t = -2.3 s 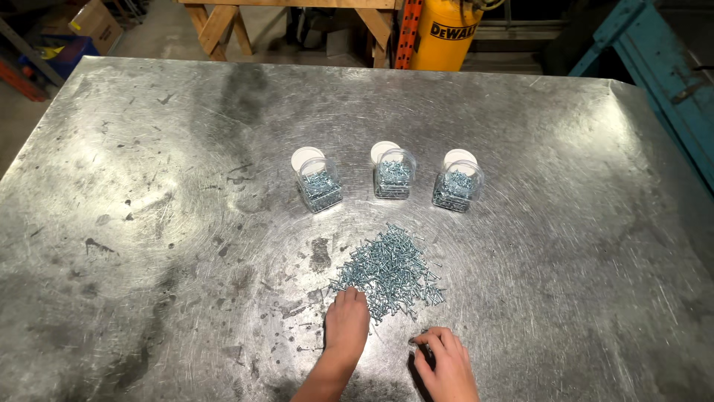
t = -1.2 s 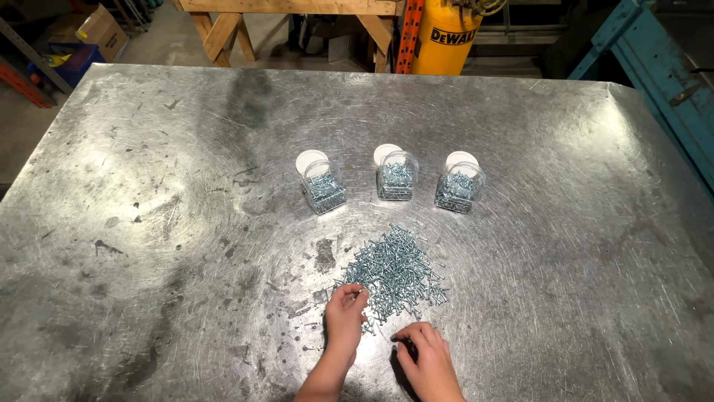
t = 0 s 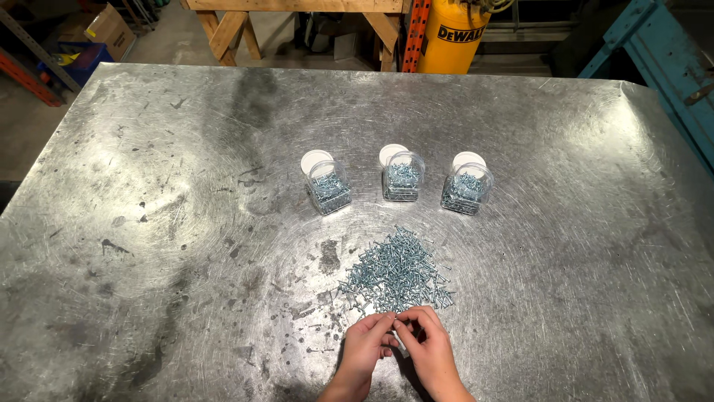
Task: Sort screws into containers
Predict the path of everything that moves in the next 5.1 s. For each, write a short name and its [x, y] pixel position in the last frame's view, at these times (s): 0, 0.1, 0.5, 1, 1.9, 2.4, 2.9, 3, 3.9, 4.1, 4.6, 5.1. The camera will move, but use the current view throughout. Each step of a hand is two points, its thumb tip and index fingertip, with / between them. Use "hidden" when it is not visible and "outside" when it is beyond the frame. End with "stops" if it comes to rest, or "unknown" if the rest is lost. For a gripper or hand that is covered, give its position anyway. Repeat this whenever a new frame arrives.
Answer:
small silver screw: [394, 317] [395, 316] [402, 317] [401, 317] [408, 253] [413, 180] hidden hidden hidden hidden hidden hidden
small silver screw: [397, 319] [399, 318] [405, 319] [403, 320] [402, 320] [401, 326] [407, 332] [406, 333] [394, 345] [395, 344] [396, 329] [394, 326]
left hand: [394, 317]/[398, 319] [394, 317]/[398, 319] [401, 319]/[401, 321] [399, 322]/[400, 322] [408, 255]/[405, 253] [414, 186]/[411, 185] [404, 177]/[403, 167] [398, 198]/[399, 183] [383, 308]/[380, 304] [375, 310]/[378, 306] [387, 316]/[386, 313] [389, 324]/[389, 322]
right hand: [397, 326]/[396, 323] [397, 326]/[396, 321] [402, 326]/[401, 323] [403, 327]/[400, 324] [401, 327]/[406, 317] [402, 331]/[408, 323] [409, 337]/[412, 333] [406, 337]/[410, 333] [396, 350]/[397, 343] [399, 350]/[398, 341] [399, 338]/[396, 329] [396, 336]/[390, 323]

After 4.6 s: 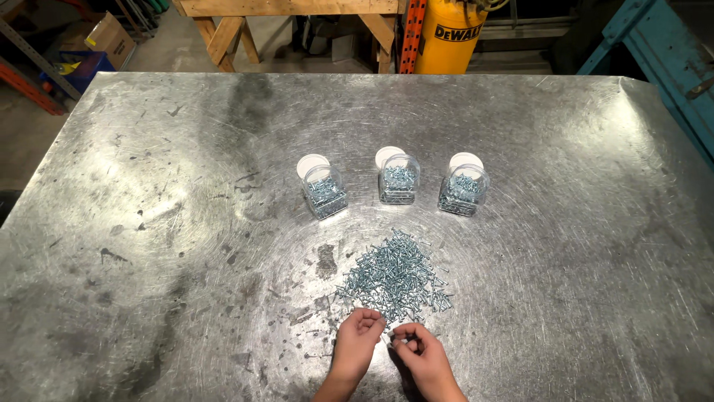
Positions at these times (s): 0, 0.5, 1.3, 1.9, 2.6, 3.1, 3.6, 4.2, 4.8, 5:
small silver screw: [393, 335] [390, 332] [396, 335] [395, 335] [395, 334] [398, 334] [433, 293] [477, 194] hidden hidden
small silver screw: [383, 320] [386, 328] [390, 328] [391, 330] [392, 331] [393, 331] [387, 323] [378, 336] [379, 345] [371, 351]
left hand: [383, 322]/[382, 320] [385, 331]/[384, 329] [388, 334]/[390, 328] [390, 333]/[391, 331] [391, 333]/[389, 330] [392, 331]/[391, 331] [385, 328]/[387, 333] [377, 336]/[381, 343] [376, 345]/[380, 349] [370, 353]/[373, 359]
right hand: [396, 344]/[393, 335] [392, 343]/[386, 330] [400, 336]/[398, 340] [399, 336]/[397, 340] [397, 338]/[396, 337] [401, 339]/[399, 340] [439, 292]/[433, 293] [481, 195]/[479, 196] [426, 306]/[427, 298] [410, 337]/[410, 330]

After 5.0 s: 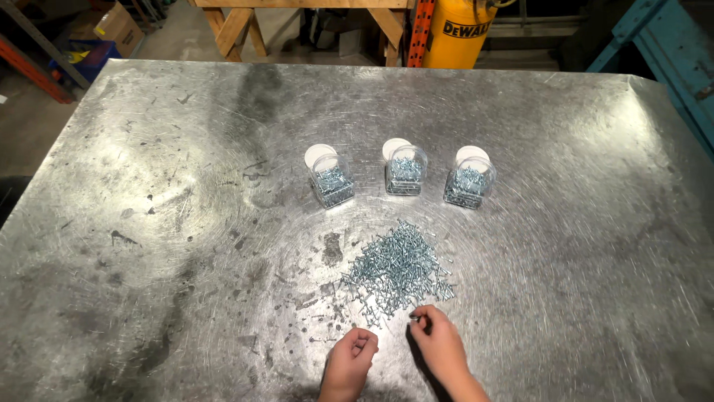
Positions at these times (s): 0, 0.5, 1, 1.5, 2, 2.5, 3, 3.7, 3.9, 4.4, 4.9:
small silver screw: [375, 337] [354, 349] [370, 328] [370, 319] [385, 320] [393, 313] [391, 310] [391, 313] [391, 314] [391, 314] [373, 297]
small silver screw: hidden hidden hidden [388, 304] [390, 316] [398, 315] stops
left hand: [374, 339]/[377, 345] [352, 351]/[353, 358] [372, 330]/[370, 327] [370, 324]/[369, 322] [387, 324]/[386, 321] [393, 315]/[393, 316] [390, 312]/[393, 312] [388, 317]/[390, 317] [388, 317]/[391, 315] [388, 318]/[392, 315] [373, 302]/[378, 304]
right hand: [414, 325]/[413, 319] [408, 369]/[411, 356] [394, 312]/[396, 301] [388, 307]/[391, 305] [389, 321]/[389, 316] [399, 320]/[393, 319] [398, 316]/[395, 315] [399, 317]/[393, 318] [398, 321]/[395, 314] [398, 322]/[398, 313] [402, 318]/[395, 319]

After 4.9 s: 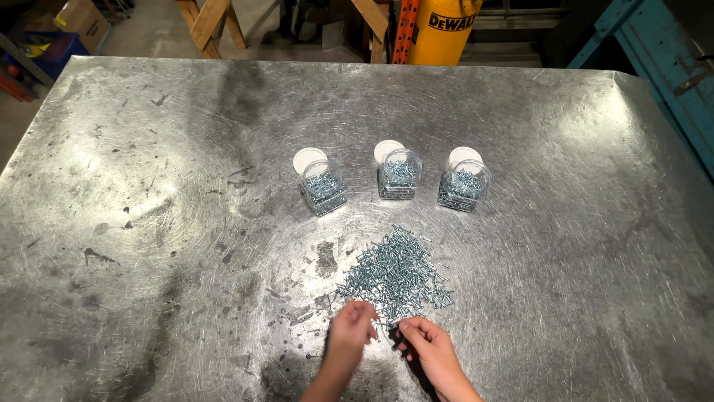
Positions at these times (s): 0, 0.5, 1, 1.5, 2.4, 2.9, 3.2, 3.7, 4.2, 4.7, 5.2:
small silver screw: [371, 307] [312, 186] [313, 181] hidden hidden hidden hidden hidden hidden hidden hidden
small silver screw: [397, 324] [399, 323] [401, 320] [394, 332] [375, 334] [376, 330] [382, 322] stops
left hand: [372, 313]/[377, 315] [309, 184]/[312, 189] [308, 179]/[313, 196] [339, 293]/[341, 302] [364, 337]/[364, 336] [370, 333]/[367, 337] [379, 332]/[377, 335] [382, 331]/[382, 329] [377, 329]/[376, 325] [378, 326]/[375, 321] [378, 326]/[378, 326]
right hand: [402, 328]/[395, 328] [405, 326]/[397, 327] [404, 325]/[399, 327] [393, 338]/[395, 333] [376, 336]/[382, 339] [376, 337]/[381, 330] [384, 324]/[380, 320] [389, 320]/[385, 324] [387, 326]/[384, 323] [387, 326]/[384, 328] [385, 327]/[382, 334]

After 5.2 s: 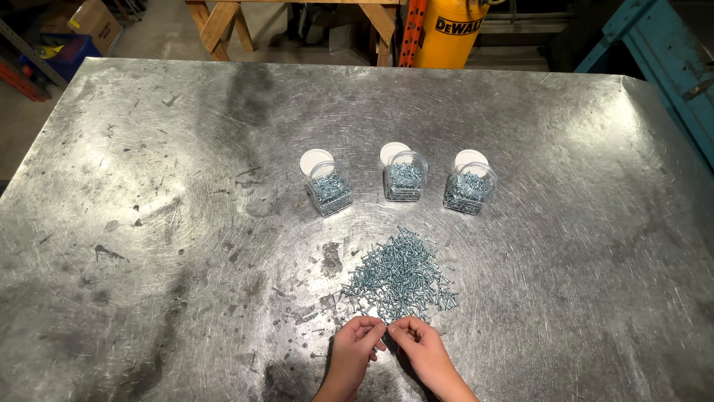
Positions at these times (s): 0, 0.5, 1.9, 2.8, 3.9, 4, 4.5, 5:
small silver screw: [385, 325] [375, 324] [372, 321] [380, 323] [387, 323] [387, 322] [387, 272] [399, 185]
small silver screw: hidden hidden hidden [405, 287] [392, 323] [393, 322] [405, 324] [397, 331]
left hand: [383, 328]/[383, 328] [374, 328]/[375, 328] [372, 324]/[372, 325] [377, 324]/[378, 325] [386, 326]/[388, 325] [386, 326]/[387, 325] [385, 274]/[386, 269] [400, 187]/[395, 183]
right hand: [390, 329]/[387, 335] [394, 289]/[395, 267] [388, 287]/[382, 269] [409, 294]/[404, 283] [392, 325]/[388, 325] [392, 327]/[388, 322] [408, 331]/[401, 324] [400, 336]/[394, 331]

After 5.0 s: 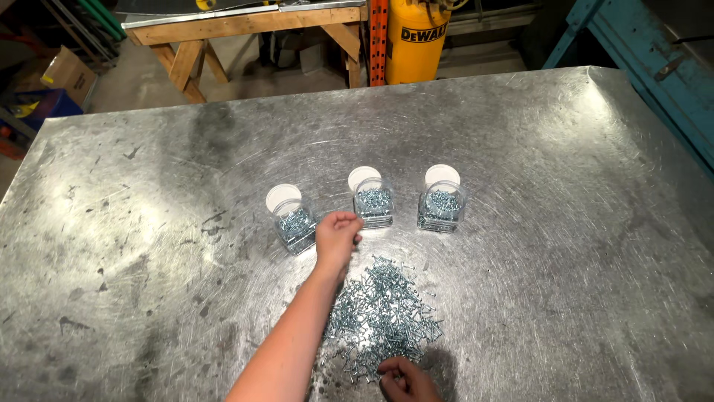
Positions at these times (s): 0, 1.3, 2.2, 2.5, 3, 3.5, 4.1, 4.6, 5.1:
small silver screw: [380, 373] [386, 378] [392, 390] [391, 392] [390, 393] [380, 387] [384, 382] stops
small silver screw: hidden hidden hidden hidden [350, 378] [364, 376] [380, 381] stops
left hand: [362, 222]/[357, 218] [342, 329]/[341, 322] [336, 377]/[343, 370] [338, 376]/[343, 369] [347, 383]/[347, 384] [364, 380]/[366, 373] [380, 384]/[384, 380] stops
right hand: [383, 379]/[377, 373] [390, 381]/[383, 381] [400, 393]/[392, 390] [400, 394]/[393, 392] [399, 395]/[392, 393] [386, 393]/[379, 388] [384, 389]/[378, 379] [387, 387]/[384, 384] [389, 386]/[385, 387]

